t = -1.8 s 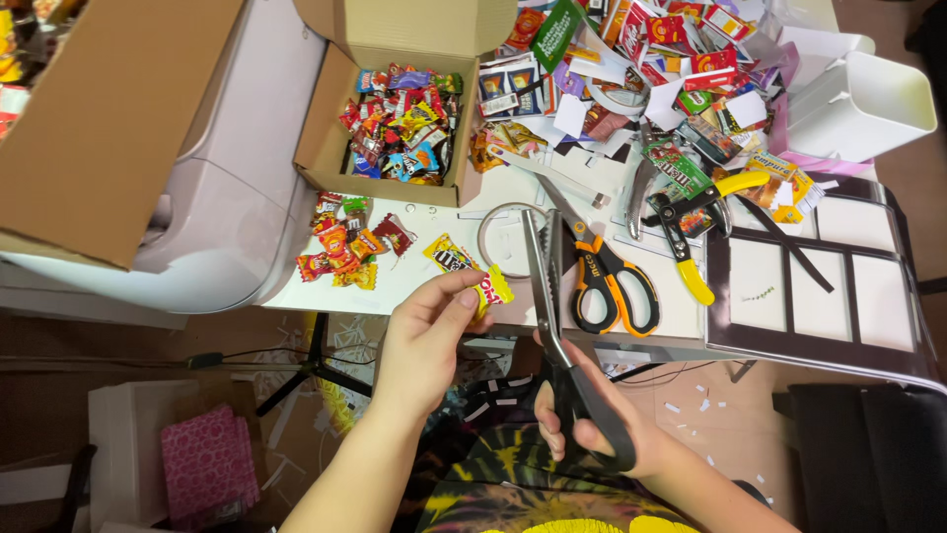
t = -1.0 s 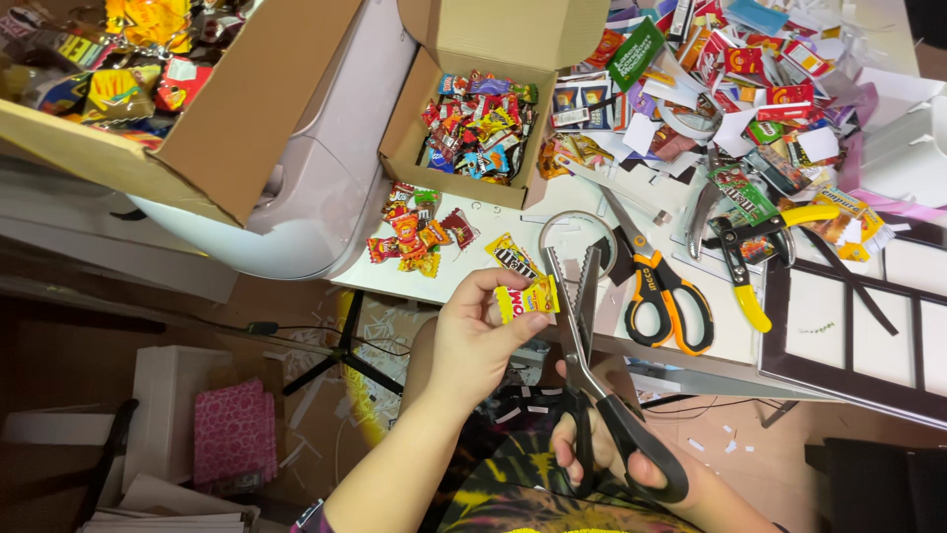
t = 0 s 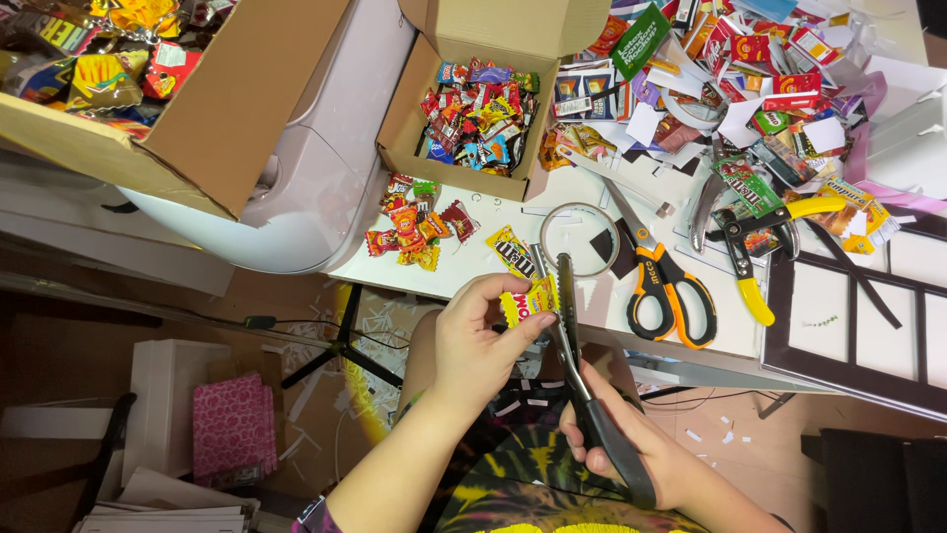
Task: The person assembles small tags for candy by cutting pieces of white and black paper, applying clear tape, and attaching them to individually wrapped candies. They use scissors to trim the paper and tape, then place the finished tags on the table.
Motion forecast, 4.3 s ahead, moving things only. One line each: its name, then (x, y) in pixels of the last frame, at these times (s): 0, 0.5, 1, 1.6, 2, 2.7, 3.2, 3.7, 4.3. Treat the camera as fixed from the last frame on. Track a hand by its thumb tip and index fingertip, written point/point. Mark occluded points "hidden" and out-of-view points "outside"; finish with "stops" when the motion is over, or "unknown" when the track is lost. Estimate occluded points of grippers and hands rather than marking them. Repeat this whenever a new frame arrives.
small yellow candy packet with red lettering: (528, 302) (531, 302) (533, 303) (534, 301) (523, 297) (456, 247) (466, 220) stops
black-handled pinking shears: (579, 382) (579, 383) (579, 384) (580, 379) (592, 361) (587, 350) (593, 347) (610, 341) (639, 337)
left hand: (547, 314)/(524, 289) (551, 316)/(528, 292) (551, 316)/(528, 289) (551, 316)/(528, 288) (538, 312)/(520, 283) (467, 263)/(433, 227) (462, 240)/(443, 207) (569, 342)/(567, 326) (597, 333)/(602, 299)
right hand: (590, 459)/(573, 360) (583, 457)/(581, 361) (577, 455)/(581, 363) (572, 442)/(577, 353) (596, 440)/(591, 348) (613, 442)/(570, 335) (613, 431)/(578, 336) (631, 387)/(589, 334) (665, 381)/(618, 334)

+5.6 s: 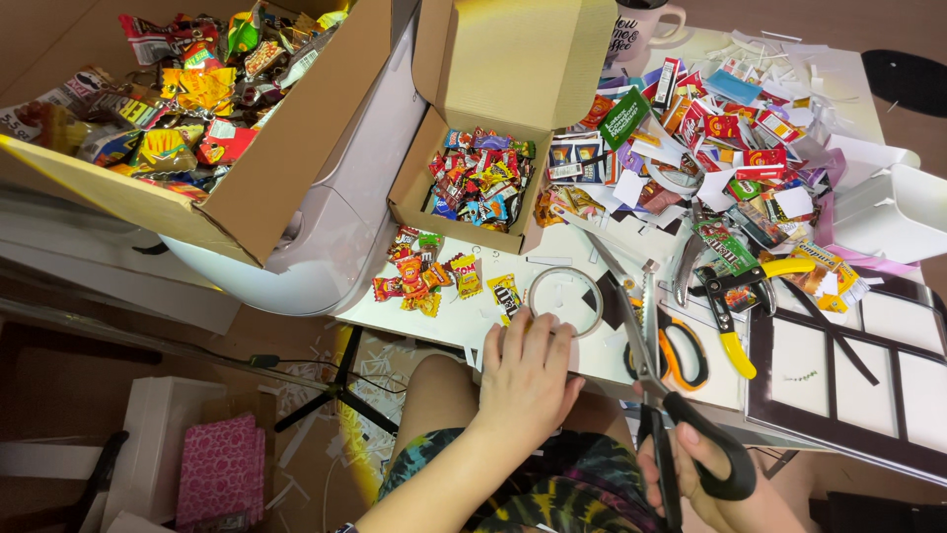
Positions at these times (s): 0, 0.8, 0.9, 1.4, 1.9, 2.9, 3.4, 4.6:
black-handled pinking shears: (656, 391) (733, 300) (732, 297) (719, 303) stops
roll of tape: (564, 302) (575, 309) (576, 307) (577, 308) (577, 311) (570, 269) (562, 260) (562, 260)
red mini Doritos paper wrapper with white back: hidden hidden hidden hidden hidden (668, 225) (587, 341) (475, 394)
left hand: (574, 378)/(563, 326) (599, 372)/(593, 334) (610, 359)/(600, 325) (619, 344)/(592, 299) (613, 342)/(588, 300) (574, 301)/(582, 299) (589, 354)/(568, 322) (478, 408)/(469, 395)
right hand: (681, 425)/(636, 389) (728, 377)/(748, 323) (733, 373)/(742, 326) (661, 278)/(646, 248) (611, 208)/(606, 180) (664, 255)/(666, 245) (590, 378)/(587, 369) (497, 393)/(490, 380)

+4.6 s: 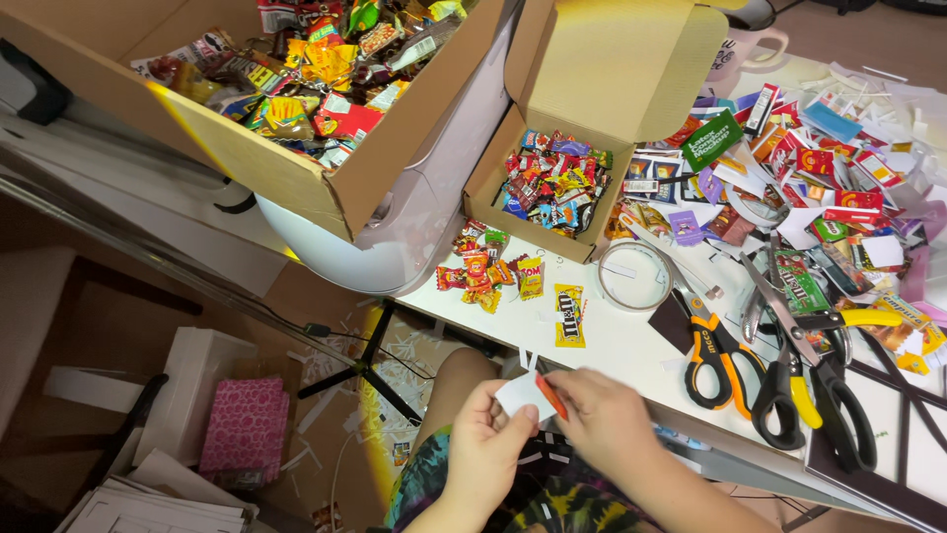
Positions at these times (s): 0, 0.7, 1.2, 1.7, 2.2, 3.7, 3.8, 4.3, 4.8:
red mini Doritos paper wrapper with white back: (530, 395) (498, 379) (546, 387) (573, 409) (592, 429) (584, 402) (584, 402) (576, 400) (587, 406)
left hand: (532, 409)/(524, 395) (501, 388)/(498, 372) (552, 402)/(547, 379) (558, 412)/(574, 401) (573, 445)/(595, 423) (577, 427)/(565, 399) (577, 428)/(565, 401) (571, 418)/(560, 399) (577, 425)/(565, 398)
right hand: (552, 397)/(546, 384) (546, 372)/(539, 375) (554, 454)/(560, 444) (591, 452)/(599, 460) (606, 461)/(608, 476) (605, 430)/(607, 434) (605, 431)/(610, 436) (599, 436)/(620, 389) (603, 425)/(615, 393)

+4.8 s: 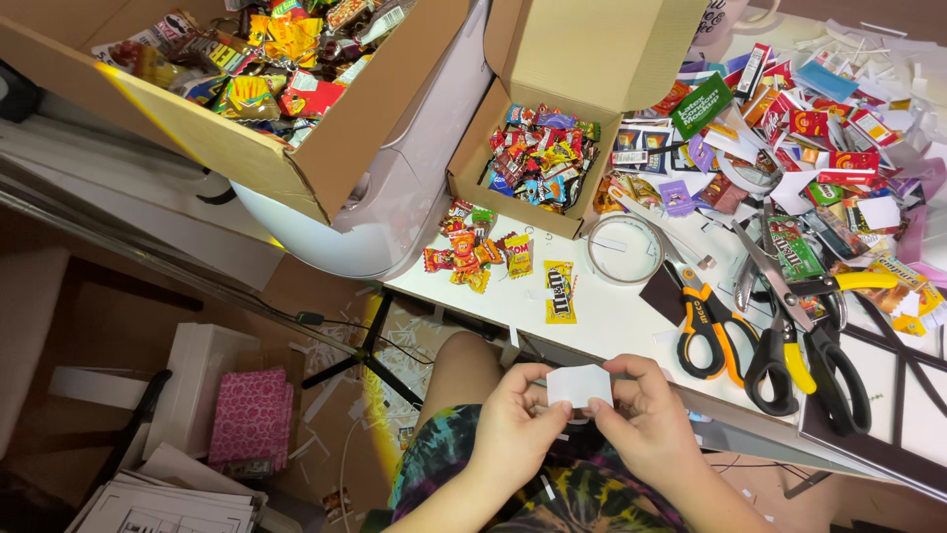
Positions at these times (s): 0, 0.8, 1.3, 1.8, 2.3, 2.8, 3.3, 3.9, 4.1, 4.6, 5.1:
red mini Doritos paper wrapper with white back: (579, 386) (499, 384) (500, 385) (560, 416) (568, 428) (570, 429) (576, 431) (567, 421) (567, 421) (571, 427) (545, 415)
left hand: (569, 405)/(557, 379) (487, 379)/(491, 373) (490, 378)/(492, 378) (552, 406)/(555, 395) (559, 413)/(561, 404) (563, 412)/(564, 409) (570, 416)/(566, 413) (562, 413)/(562, 415) (564, 413)/(562, 417) (563, 406)/(562, 409) (545, 392)/(547, 392)
right hand: (595, 405)/(607, 371) (521, 359)/(504, 361) (528, 350)/(528, 361) (569, 400)/(576, 409) (578, 413)/(584, 421) (580, 412)/(588, 422) (580, 413)/(591, 424) (584, 408)/(584, 411) (582, 410)/(585, 413) (577, 410)/(592, 374) (570, 411)/(563, 401)

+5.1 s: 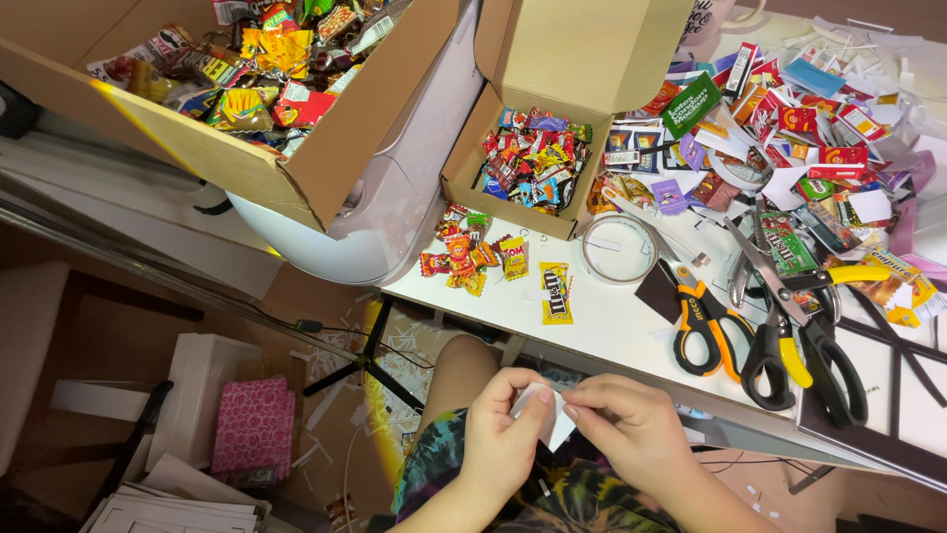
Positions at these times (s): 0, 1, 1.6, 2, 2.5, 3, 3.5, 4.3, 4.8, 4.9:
roll of tape: (618, 249) (618, 249) (622, 260) (567, 328) (629, 388) (616, 392) (621, 357) (610, 352) (604, 353) (614, 346)
red mini Doritos paper wrapper with white back: (545, 415) (516, 370) (538, 382) (549, 383) (569, 374) (567, 392) (552, 371) (548, 348) (547, 356) (549, 361)
left hand: (544, 391)/(546, 391) (533, 389)/(537, 381) (516, 379)/(526, 347) (525, 384)/(532, 346) (503, 366)/(535, 382) (528, 371)/(547, 394) (549, 392)/(554, 379) (553, 390)/(549, 362) (553, 383)/(552, 381) (555, 386)/(553, 388)
right hand: (570, 410)/(562, 400) (577, 351)/(566, 350) (622, 305)/(625, 294) (569, 387)/(587, 362) (592, 403)/(612, 388) (586, 400)/(600, 389) (589, 393)/(601, 375) (591, 389)/(583, 373) (573, 401)/(577, 380) (579, 390)/(581, 372)

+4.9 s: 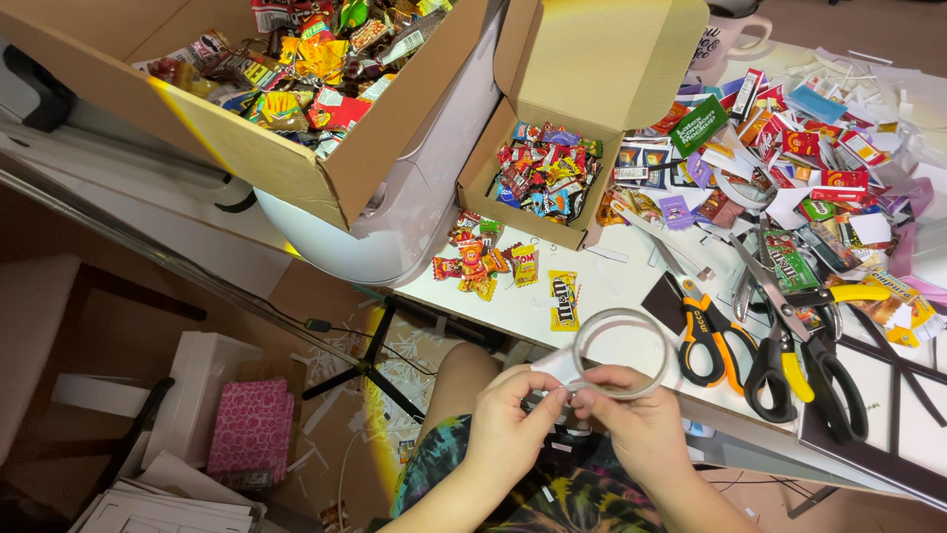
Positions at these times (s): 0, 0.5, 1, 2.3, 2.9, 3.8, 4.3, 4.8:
roll of tape: (620, 354) (678, 339) (693, 359) (644, 367) (635, 374) (628, 377) (638, 378) (661, 363)
red mini Doritos paper wrapper with white back: (556, 366) (576, 387) (584, 386) (561, 362) (566, 368) (569, 368) stops
left hand: (561, 391)/(560, 393) (542, 395)/(559, 390) (547, 376)/(578, 400) (559, 387)/(578, 367) (565, 394)/(585, 378) (583, 407)/(586, 367) (577, 394)/(579, 359) (575, 398)/(579, 357)
right hand: (583, 397)/(585, 380) (615, 375)/(635, 349) (609, 378)/(630, 358) (589, 406)/(599, 391) (585, 412)/(591, 399) (587, 406)/(588, 399) (589, 403)/(591, 393) (613, 392)/(618, 373)

